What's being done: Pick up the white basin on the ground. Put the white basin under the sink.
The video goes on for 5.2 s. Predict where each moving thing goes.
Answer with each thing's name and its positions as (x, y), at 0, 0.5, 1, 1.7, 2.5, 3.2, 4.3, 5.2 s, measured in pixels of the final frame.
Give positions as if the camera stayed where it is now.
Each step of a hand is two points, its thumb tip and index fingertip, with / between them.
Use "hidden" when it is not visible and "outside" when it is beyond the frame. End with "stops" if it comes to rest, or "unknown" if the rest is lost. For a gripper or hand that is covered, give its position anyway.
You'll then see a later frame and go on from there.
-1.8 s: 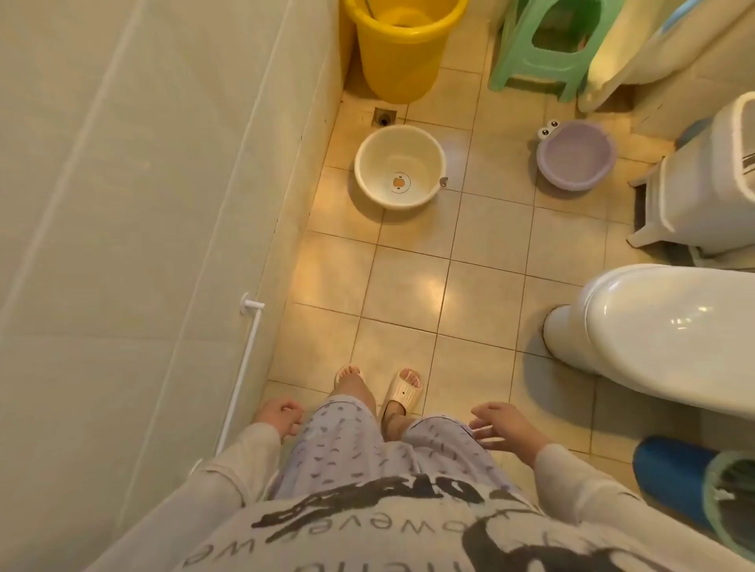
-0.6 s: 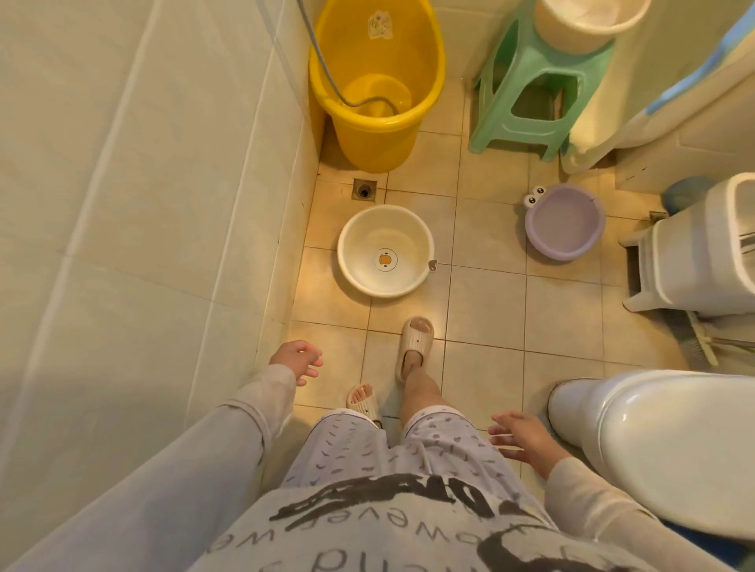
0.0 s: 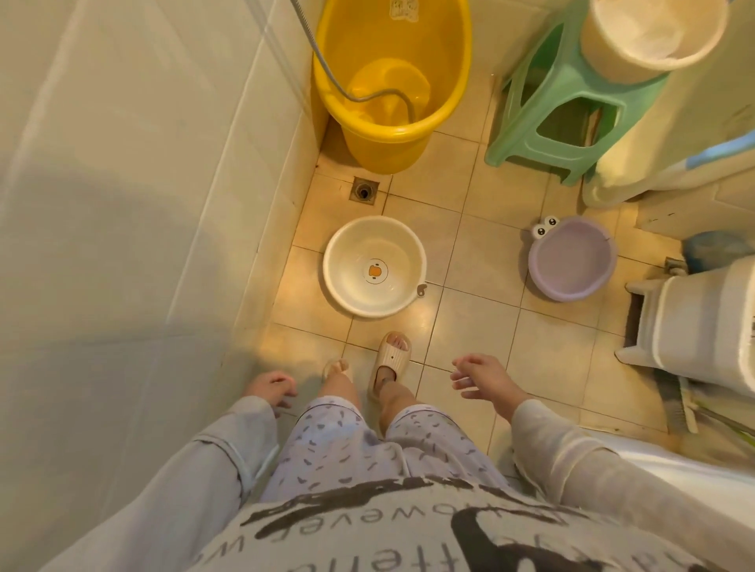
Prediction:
white basin with duck print: (375, 267) (375, 267) (375, 267) (377, 279) (404, 290) (464, 337) outside outside
left hand: (288, 384)/(294, 388) (311, 316)/(315, 317) (320, 277)/(319, 282) (327, 288)/(324, 293) (303, 273)/(309, 273) (413, 236)/(419, 232) outside outside
right hand: (459, 364)/(451, 366) (454, 320)/(450, 325) (428, 276)/(430, 276) (427, 286)/(431, 281) (499, 323)/(495, 314) (513, 437)/(522, 428) outside outside

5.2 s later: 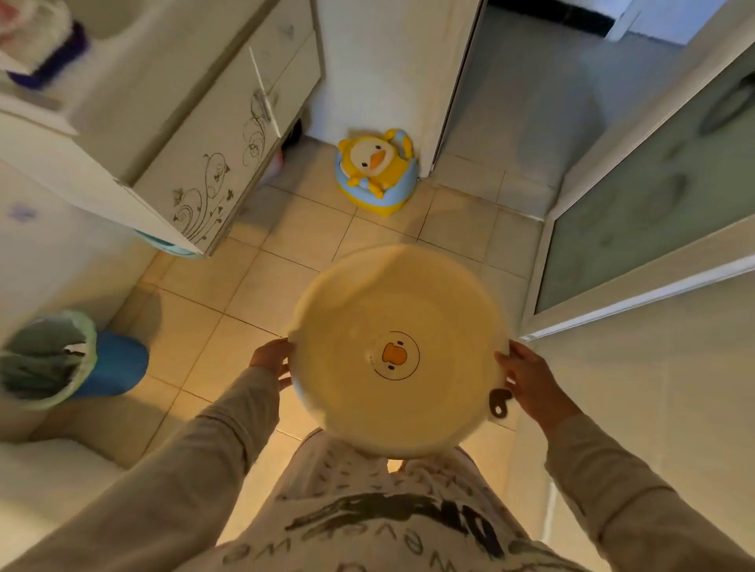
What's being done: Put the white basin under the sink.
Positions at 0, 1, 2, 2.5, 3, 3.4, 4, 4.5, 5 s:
white basin with duck print: (399, 350) (450, 175) (352, 157) (347, 180) (328, 236) (282, 215) (268, 219) stops
left hand: (295, 347)/(296, 340) (376, 234)/(379, 226) (314, 222)/(309, 220) (320, 238)/(320, 242) (309, 273)/(309, 280) (270, 248)/(268, 256) (280, 246)/(281, 249) (369, 257)/(369, 248) (352, 234)/(356, 228)
right hand: (495, 354)/(494, 342) (507, 146)/(497, 145) (397, 122)/(392, 125) (383, 143)/(380, 148) (360, 207)/(359, 207) (311, 191)/(309, 188) (310, 187)/(307, 187) (408, 186)/(407, 189) (413, 136)/(412, 142)

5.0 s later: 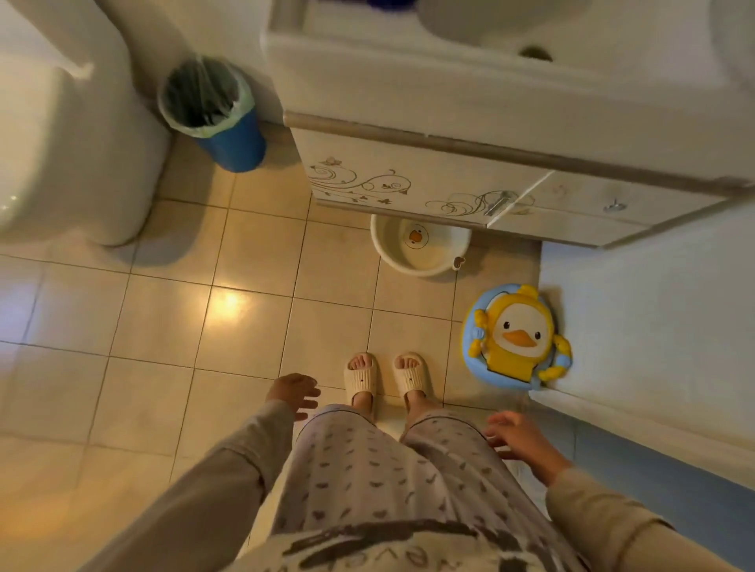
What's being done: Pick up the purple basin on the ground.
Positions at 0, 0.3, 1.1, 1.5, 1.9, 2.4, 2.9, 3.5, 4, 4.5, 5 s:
left hand: (313, 385)/(319, 388) (299, 397)/(304, 396) outside/(340, 564) outside/(204, 565) outside/(62, 558) outside/(1, 554) outside outside outside outside outside
right hand: (488, 430)/(485, 426) (498, 400)/(502, 409) (341, 345)/(336, 351) (284, 349)/(284, 356) (245, 336)/(249, 339) (20, 314)/(27, 320) outside outside outside outside outside

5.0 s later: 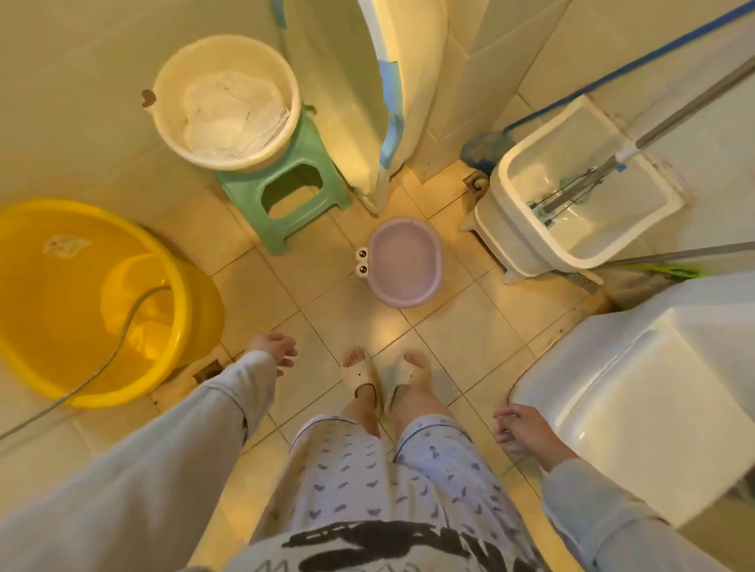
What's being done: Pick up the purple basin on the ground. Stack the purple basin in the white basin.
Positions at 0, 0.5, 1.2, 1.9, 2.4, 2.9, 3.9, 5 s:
purple basin with cartoon eyes: (403, 262) (403, 262) (405, 260) (403, 312) (432, 311) (446, 344) outside outside
left hand: (290, 343)/(292, 344) (347, 301)/(349, 303) (367, 259)/(361, 260) (346, 317)/(343, 312) (345, 300)/(346, 292) (352, 298)/(363, 288) (548, 570)/outside outside
right hand: (499, 418)/(495, 419) (468, 334)/(462, 333) (425, 286)/(432, 286) (444, 333)/(447, 324) (485, 347)/(493, 337) (490, 401)/(507, 384) outside outside

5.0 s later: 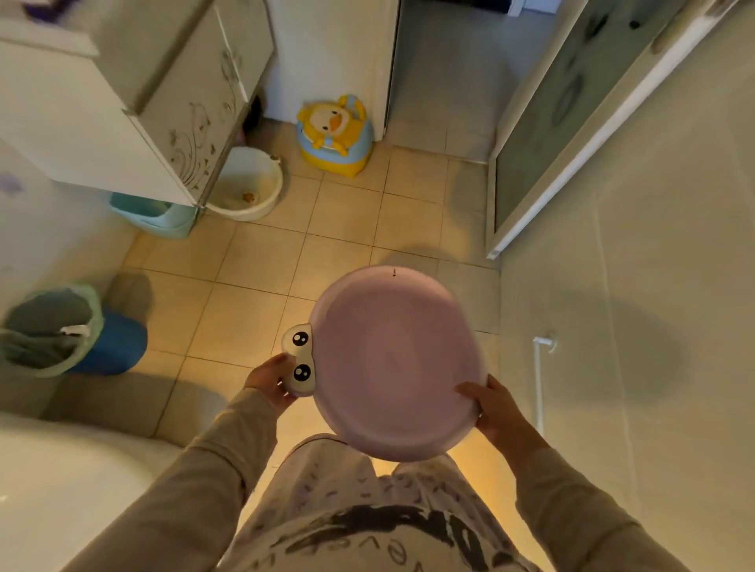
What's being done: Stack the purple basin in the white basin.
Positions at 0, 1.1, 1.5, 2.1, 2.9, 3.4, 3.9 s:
purple basin with cartoon eyes: (396, 362) (413, 150) (375, 103) (318, 63) (315, 88) (301, 145) (250, 163)
left hand: (295, 362)/(297, 356) (348, 169)/(341, 178) (318, 127)/(313, 129) (280, 98)/(275, 98) (302, 118)/(301, 133) (286, 180)/(287, 176) (248, 207)/(250, 207)
right hand: (452, 389)/(457, 371) (457, 149)/(453, 144) (414, 97)/(412, 95) (350, 52)/(343, 53) (333, 64)/(326, 73) (314, 128)/(313, 125) (262, 146)/(260, 144)

